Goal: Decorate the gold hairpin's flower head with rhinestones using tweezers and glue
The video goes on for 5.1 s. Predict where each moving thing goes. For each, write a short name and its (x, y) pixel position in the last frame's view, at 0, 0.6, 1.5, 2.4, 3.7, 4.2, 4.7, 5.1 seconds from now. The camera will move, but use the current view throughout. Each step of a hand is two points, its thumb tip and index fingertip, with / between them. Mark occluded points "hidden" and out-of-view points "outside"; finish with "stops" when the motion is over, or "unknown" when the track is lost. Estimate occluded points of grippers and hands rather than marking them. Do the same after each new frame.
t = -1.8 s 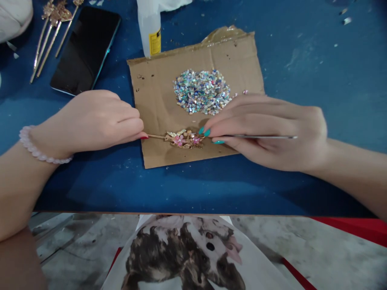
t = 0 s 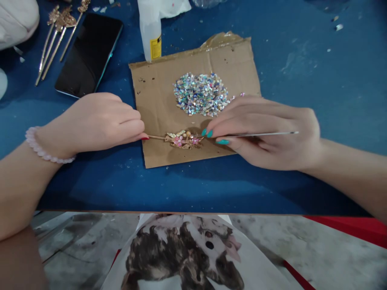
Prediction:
metal tweezers: (250, 135) (250, 134) (243, 128) (248, 125) (229, 133) (225, 124) (220, 125) (219, 125)
right hand: (214, 138)/(211, 149) (216, 134)/(211, 145) (212, 131)/(207, 142) (216, 128)/(211, 138) (209, 132)/(203, 141) (211, 125)/(201, 133) (205, 128)/(195, 134) (207, 125)/(195, 134)

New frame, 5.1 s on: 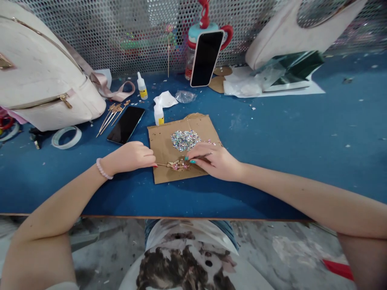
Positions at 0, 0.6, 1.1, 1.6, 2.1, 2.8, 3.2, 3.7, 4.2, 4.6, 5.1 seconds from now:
metal tweezers: (200, 156) (199, 153) (199, 157) (200, 167) (202, 167) (203, 163) (204, 165) (204, 170) (207, 167) (206, 167) (208, 160)
right hand: (193, 157)/(188, 162) (194, 154)/(189, 157) (193, 157)/(190, 163) (193, 163)/(188, 167) (195, 163)/(190, 168) (195, 163)/(191, 167) (195, 164)/(190, 170) (196, 167)/(189, 173) (198, 163)/(194, 170) (195, 164)/(192, 170) (194, 162)/(193, 166)

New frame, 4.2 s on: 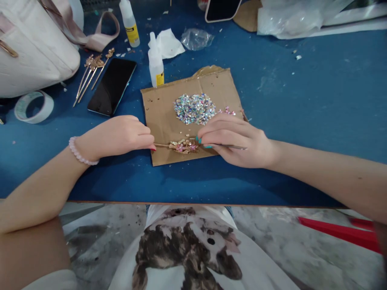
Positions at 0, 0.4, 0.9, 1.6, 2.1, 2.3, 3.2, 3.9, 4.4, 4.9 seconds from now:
metal tweezers: (221, 145) (218, 145) (223, 136) (228, 127) (232, 127) (230, 129) (232, 136) (227, 130) (228, 129) (234, 111)
right hand: (207, 139)/(201, 149) (203, 141)/(198, 149) (202, 139)/(199, 143) (203, 135)/(197, 140) (207, 133)/(202, 139) (203, 135)/(202, 142) (208, 133)/(203, 142) (206, 135)/(201, 141) (205, 133)/(200, 140) (209, 125)/(206, 130)

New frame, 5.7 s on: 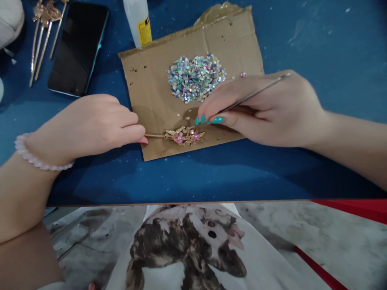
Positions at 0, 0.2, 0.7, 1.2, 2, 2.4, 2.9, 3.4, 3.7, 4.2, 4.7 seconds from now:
metal tweezers: (242, 100) (238, 94) (252, 74) (237, 92) (234, 97) (205, 110) (207, 114) (230, 92) (260, 73) (240, 149) (230, 102)
left hand: (144, 142)/(125, 135) (143, 142)/(127, 135) (143, 142)/(126, 134) (143, 142)/(127, 135) (144, 141)/(128, 135) (143, 136)/(128, 135) (143, 139)/(128, 137) (141, 139)/(129, 137) (145, 143)/(120, 133) (163, 144)/(163, 152) (137, 108)/(149, 101)
right hand: (208, 117)/(199, 125) (207, 115)/(196, 119) (210, 103)/(207, 108) (206, 116)/(196, 116) (204, 116)/(198, 123) (192, 121)/(191, 129) (192, 120)/(192, 130) (208, 105)/(200, 114) (214, 100)/(203, 106) (198, 161)/(188, 164) (199, 118)/(194, 123)

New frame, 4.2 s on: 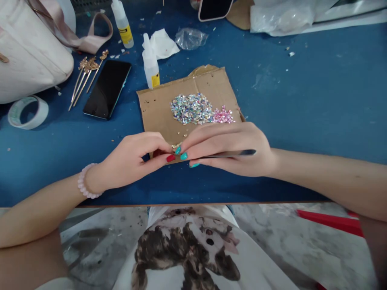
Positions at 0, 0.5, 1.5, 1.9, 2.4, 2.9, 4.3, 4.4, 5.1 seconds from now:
metal tweezers: (219, 155) (215, 125) (221, 127) (219, 128) (220, 127) (216, 140) (220, 112) (223, 109) (219, 120)
left hand: (170, 153)/(169, 160) (150, 127)/(159, 123) (166, 149)/(159, 148) (167, 149)/(160, 148) (167, 148)/(160, 149) (153, 150)/(172, 152) (153, 148)/(165, 152) (152, 147)/(170, 151) (152, 147)/(172, 153)
right hand: (194, 163)/(188, 165) (196, 136)/(192, 139) (197, 134)/(194, 142) (200, 134)/(196, 143) (199, 135)/(196, 142) (199, 139)/(198, 144) (196, 132)/(195, 132) (198, 127)/(196, 129) (198, 133)/(193, 137)

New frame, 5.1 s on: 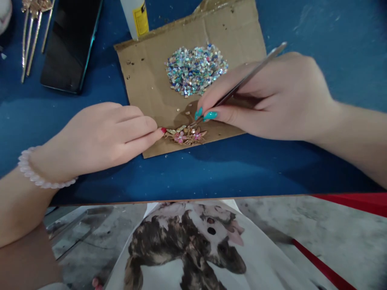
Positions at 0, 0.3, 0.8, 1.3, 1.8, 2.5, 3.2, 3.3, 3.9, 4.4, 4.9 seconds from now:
metal tweezers: (238, 85) (234, 83) (232, 96) (237, 83) (238, 85) (232, 92) (224, 95) (225, 93) (240, 74) (223, 86) (219, 92)
left hand: (138, 133)/(167, 139) (137, 131)/(173, 141) (138, 133)/(160, 133) (143, 131)/(160, 137) (140, 130)/(158, 137) (142, 133)/(158, 134) (141, 133)/(162, 138) (140, 132)/(162, 137) (146, 128)/(152, 125) (142, 128)/(154, 128) (142, 129)/(154, 127)
right hand: (204, 109)/(196, 115) (199, 108)/(192, 118) (198, 113)/(188, 126) (196, 113)/(198, 123) (203, 112)/(201, 115) (200, 113)/(195, 120) (196, 116)/(188, 127) (197, 115)/(191, 125) (201, 103)/(202, 107) (199, 107)/(196, 110) (202, 104)/(194, 111)

